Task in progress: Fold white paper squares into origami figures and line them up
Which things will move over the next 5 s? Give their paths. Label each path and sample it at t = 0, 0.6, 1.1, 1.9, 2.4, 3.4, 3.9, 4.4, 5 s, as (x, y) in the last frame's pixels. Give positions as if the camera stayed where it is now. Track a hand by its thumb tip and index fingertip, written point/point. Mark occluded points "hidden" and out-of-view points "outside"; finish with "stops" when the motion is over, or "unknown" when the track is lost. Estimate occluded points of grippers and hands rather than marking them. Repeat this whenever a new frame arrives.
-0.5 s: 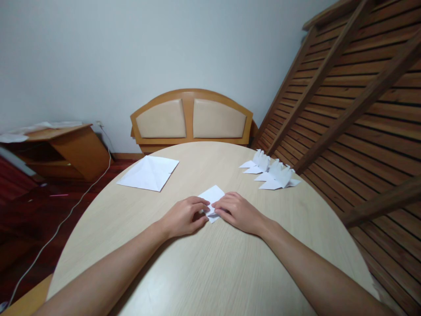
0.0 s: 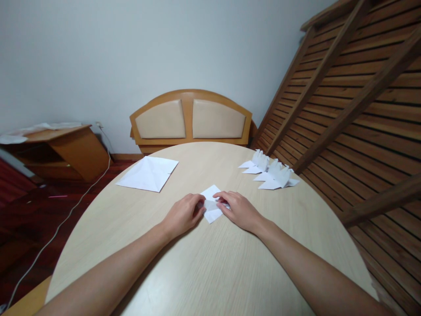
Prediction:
white folded origami paper: (211, 204) (208, 195) (209, 198) (214, 209) (215, 210) (216, 213) stops
left hand: (204, 208)/(206, 202) (202, 208)/(210, 202) (203, 205)/(207, 202) (206, 225)/(214, 203) (206, 226)/(216, 206) (202, 231)/(218, 205) (203, 234)/(218, 207) (204, 228)/(219, 208) (204, 228)/(220, 212)
right hand: (218, 204)/(213, 199) (207, 231)/(206, 200) (219, 220)/(216, 214) (231, 216)/(218, 208) (231, 218)/(218, 209) (219, 208)/(219, 203) (214, 218)/(212, 195) (206, 230)/(210, 192) (216, 211)/(215, 194)

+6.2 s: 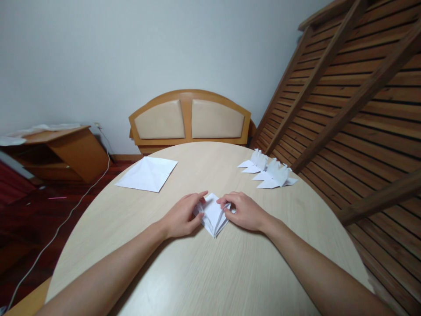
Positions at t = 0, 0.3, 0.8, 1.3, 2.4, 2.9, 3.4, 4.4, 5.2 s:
white folded origami paper: (213, 214) (213, 215) (214, 215) (216, 218) (212, 222) (211, 222) (212, 208) (212, 204) (212, 203)
left hand: (202, 215)/(209, 194) (198, 213)/(209, 202) (200, 203)/(198, 202) (205, 205)/(207, 207) (201, 203)/(200, 197) (202, 207)/(208, 199) (207, 214)/(213, 198) (205, 210)/(204, 209) (199, 210)/(209, 207)
right hand: (226, 209)/(220, 209) (229, 207)/(225, 207) (221, 199)/(220, 197) (219, 197)/(222, 199) (214, 210)/(212, 201) (212, 231)/(207, 216) (206, 227)/(204, 198) (214, 213)/(210, 207) (212, 209)/(206, 205)

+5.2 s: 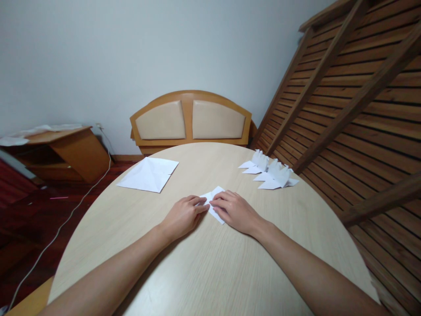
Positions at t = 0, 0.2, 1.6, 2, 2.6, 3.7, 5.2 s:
white folded origami paper: (213, 204) (218, 198) (214, 219) (216, 218) (214, 216) (213, 207) (210, 211)
left hand: (201, 211)/(211, 208) (202, 216)/(212, 201) (209, 215)/(215, 206) (210, 216)/(218, 210) (211, 222)/(221, 213) (207, 228)/(208, 228) (209, 238)/(209, 220)
right hand: (214, 210)/(207, 205) (207, 232)/(207, 199) (224, 223)/(214, 221) (227, 219)/(217, 215) (219, 209)/(220, 209) (211, 226)/(210, 197) (221, 212)/(213, 204)

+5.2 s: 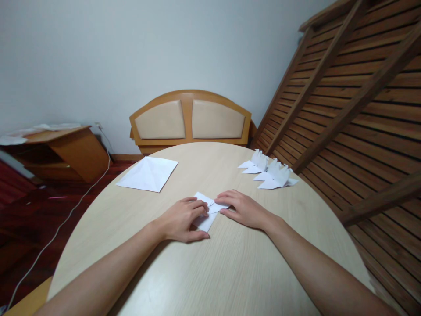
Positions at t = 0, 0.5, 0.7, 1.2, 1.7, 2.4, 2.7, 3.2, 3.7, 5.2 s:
white folded origami paper: (209, 211) (209, 209) (209, 209) (208, 209) (208, 210) (208, 208) (207, 204) (207, 200) (208, 206) (210, 208)
left hand: (208, 238)/(208, 219) (206, 229)/(209, 217) (206, 231)/(210, 218) (208, 234)/(213, 217) (208, 230)/(215, 216) (206, 221)/(212, 215) (204, 219)/(210, 214) (201, 203)/(202, 204) (202, 195)/(198, 189) (212, 233)/(211, 218)
right hand: (221, 211)/(213, 203) (223, 210)/(213, 209) (222, 210)/(214, 208) (221, 212)/(212, 213) (217, 217)/(210, 211) (217, 221)/(212, 215) (214, 214)/(212, 215) (216, 206)/(210, 203) (218, 198)/(216, 199) (220, 218)/(216, 214)

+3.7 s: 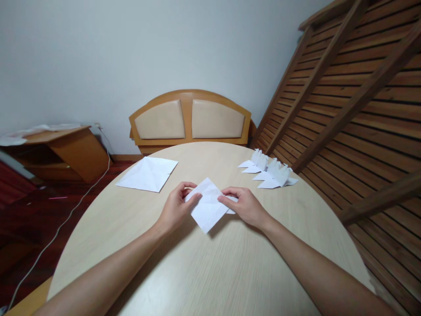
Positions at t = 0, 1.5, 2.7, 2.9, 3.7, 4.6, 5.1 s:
left hand: (201, 194)/(197, 189) (212, 233)/(210, 217) (210, 226)/(208, 217) (211, 229)/(207, 218) (195, 212)/(201, 206) (204, 212)/(202, 212) (204, 213)/(210, 213)
right hand: (218, 198)/(215, 199) (220, 218)/(215, 214) (228, 212)/(224, 207) (226, 212)/(223, 208) (224, 207)/(222, 209) (218, 214)/(219, 215) (221, 207)/(218, 204)

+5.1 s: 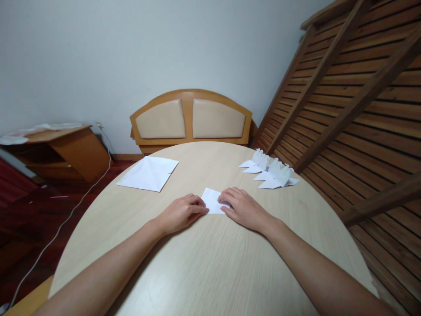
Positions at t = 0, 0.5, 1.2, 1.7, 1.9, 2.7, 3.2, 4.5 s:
white folded origami paper: (212, 202) (211, 200) (210, 209) (210, 205) (210, 206) (209, 203) (210, 208) (209, 212)
left hand: (205, 213)/(211, 213) (205, 227)/(211, 228) (202, 228)/(210, 217) (204, 209)/(208, 204) (203, 209)/(210, 200) (204, 212)/(211, 205) (201, 212)/(210, 198) (205, 214)/(211, 204)
right hand: (222, 207)/(219, 204) (226, 205)/(219, 208) (219, 213)/(214, 211) (216, 219)/(214, 214) (218, 216)/(211, 208) (223, 217)/(216, 216) (219, 221)/(216, 223) (215, 211)/(209, 201)

